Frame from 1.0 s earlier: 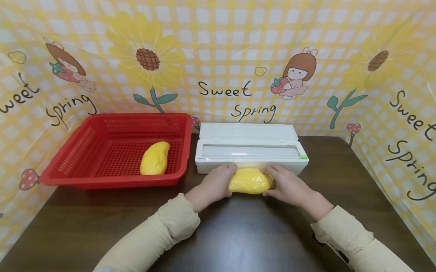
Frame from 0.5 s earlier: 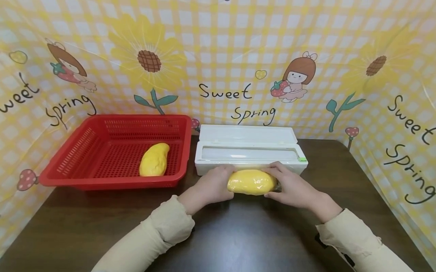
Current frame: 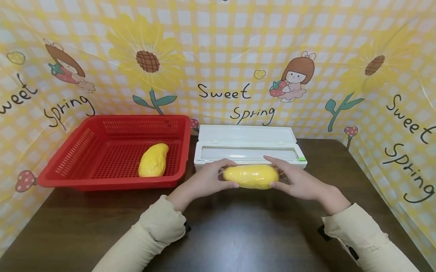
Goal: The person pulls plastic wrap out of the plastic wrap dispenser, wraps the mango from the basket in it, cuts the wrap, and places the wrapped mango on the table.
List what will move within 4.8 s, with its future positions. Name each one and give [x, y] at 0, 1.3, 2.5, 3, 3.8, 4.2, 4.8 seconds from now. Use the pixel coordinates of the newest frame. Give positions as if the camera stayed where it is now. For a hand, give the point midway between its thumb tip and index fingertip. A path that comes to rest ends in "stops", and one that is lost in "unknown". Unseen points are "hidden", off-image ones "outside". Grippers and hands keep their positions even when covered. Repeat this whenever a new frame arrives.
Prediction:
yellow mango: [251, 177] [251, 166] [251, 168] [250, 171] [250, 175] [250, 177] [249, 180]
clear plastic wrap sheet: [251, 175] [252, 165] [251, 167] [251, 169] [251, 173] [250, 175] [250, 177]
right hand: [259, 170] [254, 168] [257, 171] [256, 172] [254, 176] [253, 178] [252, 179]

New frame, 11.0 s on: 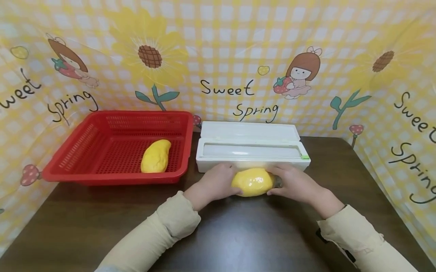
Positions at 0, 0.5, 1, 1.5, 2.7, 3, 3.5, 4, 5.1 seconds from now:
clear plastic wrap sheet: [253, 180] [255, 180] [257, 181] [286, 182] stops
left hand: [232, 184] [232, 182] [235, 180] [259, 152] [291, 156] [286, 153] [274, 153] [252, 151] [197, 150]
right hand: [259, 182] [263, 175] [291, 149] [291, 152] [291, 160] [291, 155] stops

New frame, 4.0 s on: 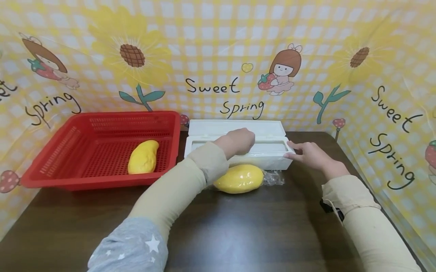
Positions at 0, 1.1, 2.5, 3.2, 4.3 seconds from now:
clear plastic wrap sheet: [247, 178] [247, 178] [247, 178] [242, 178] [236, 176]
left hand: [239, 148] [184, 150] [206, 157] [206, 169] [203, 168]
right hand: [277, 148] [277, 148] [276, 169] [276, 181] [252, 171]

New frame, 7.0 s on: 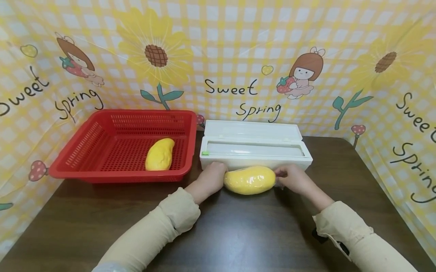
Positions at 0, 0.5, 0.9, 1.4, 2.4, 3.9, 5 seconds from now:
left hand: [216, 178] [217, 175] [222, 171] [225, 164] [227, 166] [237, 168] [234, 168]
right hand: [266, 178] [265, 179] [267, 173] [259, 169] [256, 171] [258, 164] [252, 169]

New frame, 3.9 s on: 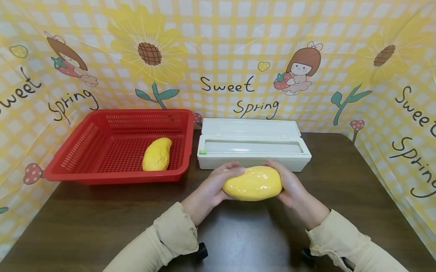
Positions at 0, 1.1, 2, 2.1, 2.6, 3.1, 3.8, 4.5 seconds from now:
yellow mango: [253, 184] [250, 184] [249, 187] [250, 186] [250, 188] [249, 188] [245, 192] [246, 193]
clear plastic wrap sheet: [253, 184] [250, 184] [249, 187] [250, 186] [250, 188] [249, 188] [245, 192] [246, 193]
left hand: [235, 166] [232, 167] [229, 169] [230, 167] [230, 170] [226, 169] [229, 174] [228, 175]
right hand: [256, 162] [250, 167] [250, 167] [250, 167] [250, 167] [254, 166] [244, 173] [245, 173]

